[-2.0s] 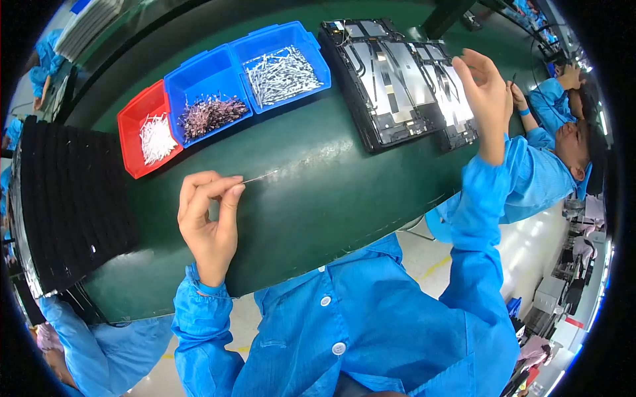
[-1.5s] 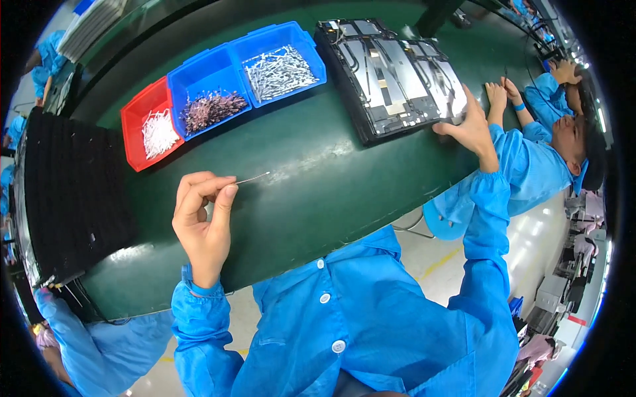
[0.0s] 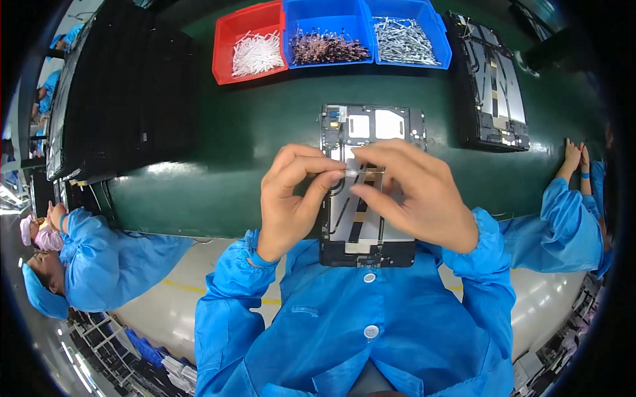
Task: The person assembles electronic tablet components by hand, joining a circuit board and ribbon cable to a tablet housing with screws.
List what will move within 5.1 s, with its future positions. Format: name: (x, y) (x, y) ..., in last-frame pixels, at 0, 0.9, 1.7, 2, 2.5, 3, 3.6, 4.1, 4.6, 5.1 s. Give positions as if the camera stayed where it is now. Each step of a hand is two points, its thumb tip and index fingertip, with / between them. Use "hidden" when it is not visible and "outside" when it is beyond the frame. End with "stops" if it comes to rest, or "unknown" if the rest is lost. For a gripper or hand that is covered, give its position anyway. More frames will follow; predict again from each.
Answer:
thin dark ribbon cable: (356, 172) (327, 149) (325, 149) (324, 149) (322, 150) (324, 150) (333, 145) hidden hidden hidden
left hand: (336, 173)/(337, 165) (314, 148)/(312, 146) (315, 150)/(311, 151) (316, 152)/(310, 151) (312, 148)/(309, 149) (314, 153)/(312, 150) (325, 145)/(318, 139) (325, 200)/(310, 200) (338, 127)/(340, 129) (349, 126)/(352, 136)
right hand: (364, 188)/(366, 156) (345, 158)/(347, 150) (341, 157)/(344, 150) (339, 165)/(347, 153) (344, 163)/(346, 154) (341, 162)/(346, 155) (355, 150)/(360, 148) (393, 40)/(396, 36) (396, 114)/(395, 102) (376, 146)/(369, 138)

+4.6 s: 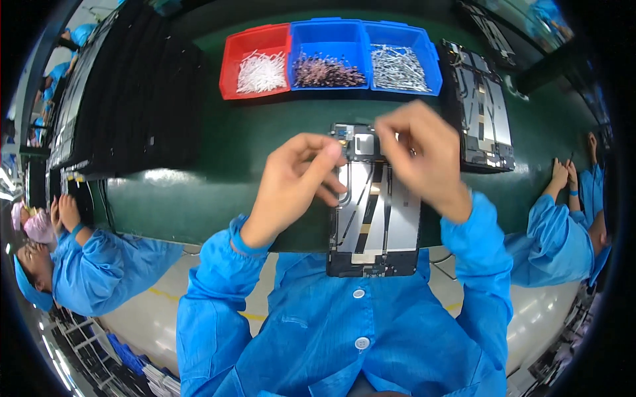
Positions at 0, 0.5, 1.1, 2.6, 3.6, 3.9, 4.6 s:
open tablet assembly in black tray: (375, 201) (375, 201) (375, 201) (317, 134) (333, 140) (334, 141) (365, 155)
small silver button strip: hidden (352, 163) (405, 136) (369, 201) (376, 206) (376, 204) (390, 209)
left hand: (331, 147)/(334, 149) (342, 146)/(344, 156) (243, 67)/(246, 72) (328, 187)/(317, 157) (330, 179)/(319, 135) (336, 180)/(321, 132) (347, 188)/(329, 133)
right hand: (386, 136)/(384, 125) (366, 164)/(360, 157) (408, 139)/(405, 136) (382, 201)/(383, 198) (384, 203)/(390, 201) (385, 185)/(381, 182) (388, 240)/(408, 178)

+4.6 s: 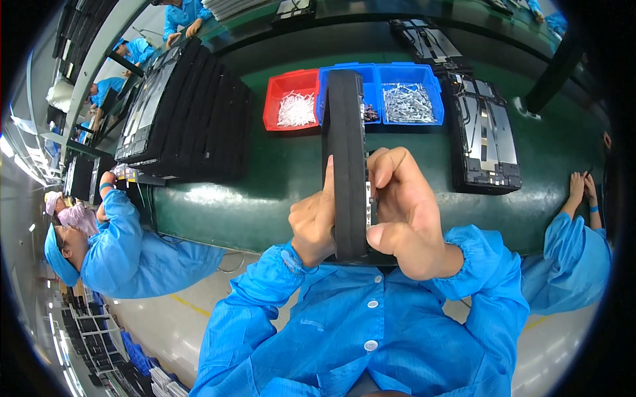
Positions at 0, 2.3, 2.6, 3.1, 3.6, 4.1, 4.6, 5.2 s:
open tablet assembly in black tray: (349, 165) (472, 127) stops
open tablet assembly in black tray: (430, 43) hidden (442, 72) (392, 221) (384, 221) (385, 224) stops
thin dark ribbon cable: hidden hidden hidden (324, 95) (352, 203) (355, 196) (352, 202) (360, 192)
left hand: (356, 203)/(337, 157) (330, 107)/(324, 104) (335, 98)/(329, 100) (320, 101)/(320, 91) (343, 204)/(349, 199) (349, 203)/(350, 192) (347, 208)/(347, 195) (361, 215)/(354, 182)
right hand: (370, 230)/(379, 180) outside/(404, 4) (503, 71)/(488, 67) (433, 259)/(436, 243) (410, 181)/(419, 158) (411, 168)/(414, 151) (362, 211)/(360, 201) (372, 200)/(374, 194)

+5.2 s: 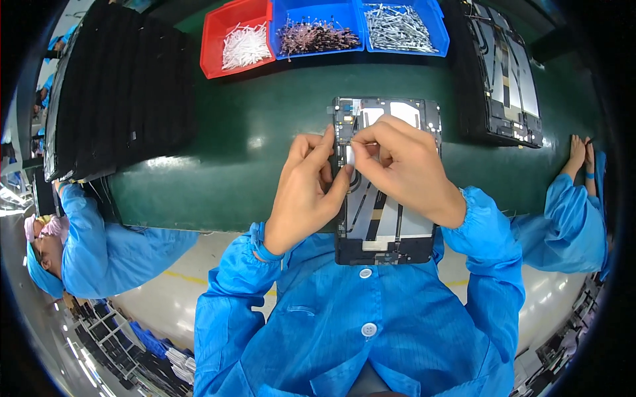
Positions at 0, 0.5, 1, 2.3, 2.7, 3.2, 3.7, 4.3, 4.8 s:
left hand: (347, 170)/(334, 128) (344, 167)/(336, 126) (326, 141)/(325, 140) (329, 147)/(318, 143) (326, 142)/(322, 144) (323, 144)/(322, 144) (325, 146)/(323, 144) (340, 142)/(330, 139) (343, 140)/(334, 140)
right hand: (361, 153)/(365, 146) (357, 155)/(362, 148) (355, 156)/(362, 150) (356, 155)/(364, 148) (357, 155)/(364, 148) (357, 152)/(364, 147) (357, 150)/(362, 143) (368, 147)/(373, 143) (392, 31)/(397, 31)

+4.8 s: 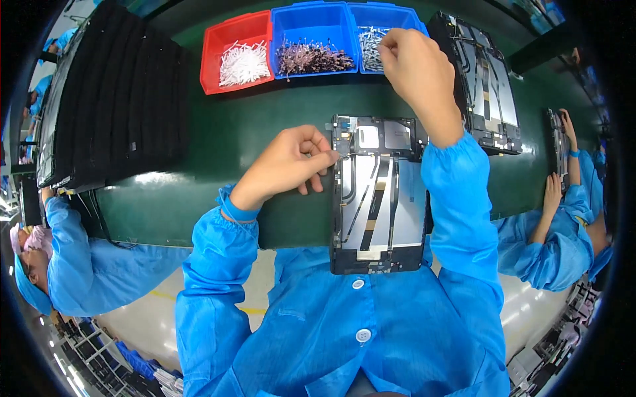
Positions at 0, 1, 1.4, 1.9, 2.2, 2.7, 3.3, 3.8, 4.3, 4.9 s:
open tablet assembly in black tray: (378, 196) (378, 196) (378, 196) (378, 196) (378, 196) (366, 211) (307, 139) (308, 124) (308, 125) (318, 128)
small silver button strip: hidden (354, 122) (347, 122) (360, 151) (418, 152) (400, 177) (385, 212) (374, 199) (376, 206) (376, 207)
left hand: (337, 157)/(328, 156) (345, 131)/(346, 137) (344, 128)/(342, 126) (248, 66)/(251, 68) (292, 132)/(283, 111) (361, 194)/(364, 185) (334, 188)/(328, 167) (326, 180)/(316, 152) (329, 177)/(319, 148) (331, 179)/(306, 136)
right hand: (384, 54)/(388, 53) (361, 109)/(355, 111) (351, 126)/(351, 124) (371, 143)/(372, 138) (422, 153)/(423, 150) (404, 176)/(407, 174) (405, 210)/(409, 199) (392, 197)/(392, 193) (393, 204)/(391, 199) (386, 205)/(391, 199)

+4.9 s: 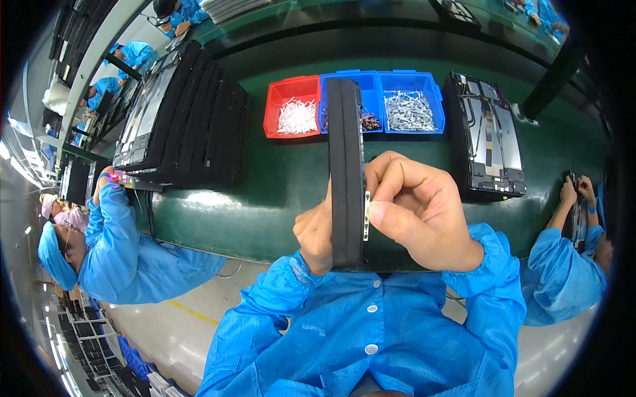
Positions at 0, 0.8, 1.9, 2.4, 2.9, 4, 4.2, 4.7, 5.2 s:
open tablet assembly in black tray: (348, 174) (350, 176) (364, 176) (363, 176) (364, 174) (356, 184) (413, 182) (500, 131) (499, 130)
small silver button strip: (367, 215) (371, 220) (385, 216) (384, 223) (387, 217) hidden hidden hidden hidden
left hand: (355, 214)/(337, 178) (356, 209)/(338, 174) (366, 220)/(349, 175) (367, 217)/(348, 173) (365, 218)/(351, 174) (326, 205)/(335, 190) (376, 179)/(383, 166) (401, 204)/(396, 193) (399, 205)/(395, 197)
right hand: (373, 214)/(376, 211) (377, 208)/(377, 203) (383, 241)/(382, 191) (385, 230)/(380, 187) (387, 236)/(385, 187) (450, 204)/(449, 160) (473, 199)/(475, 164) (531, 139)/(524, 132) (527, 136)/(532, 124)

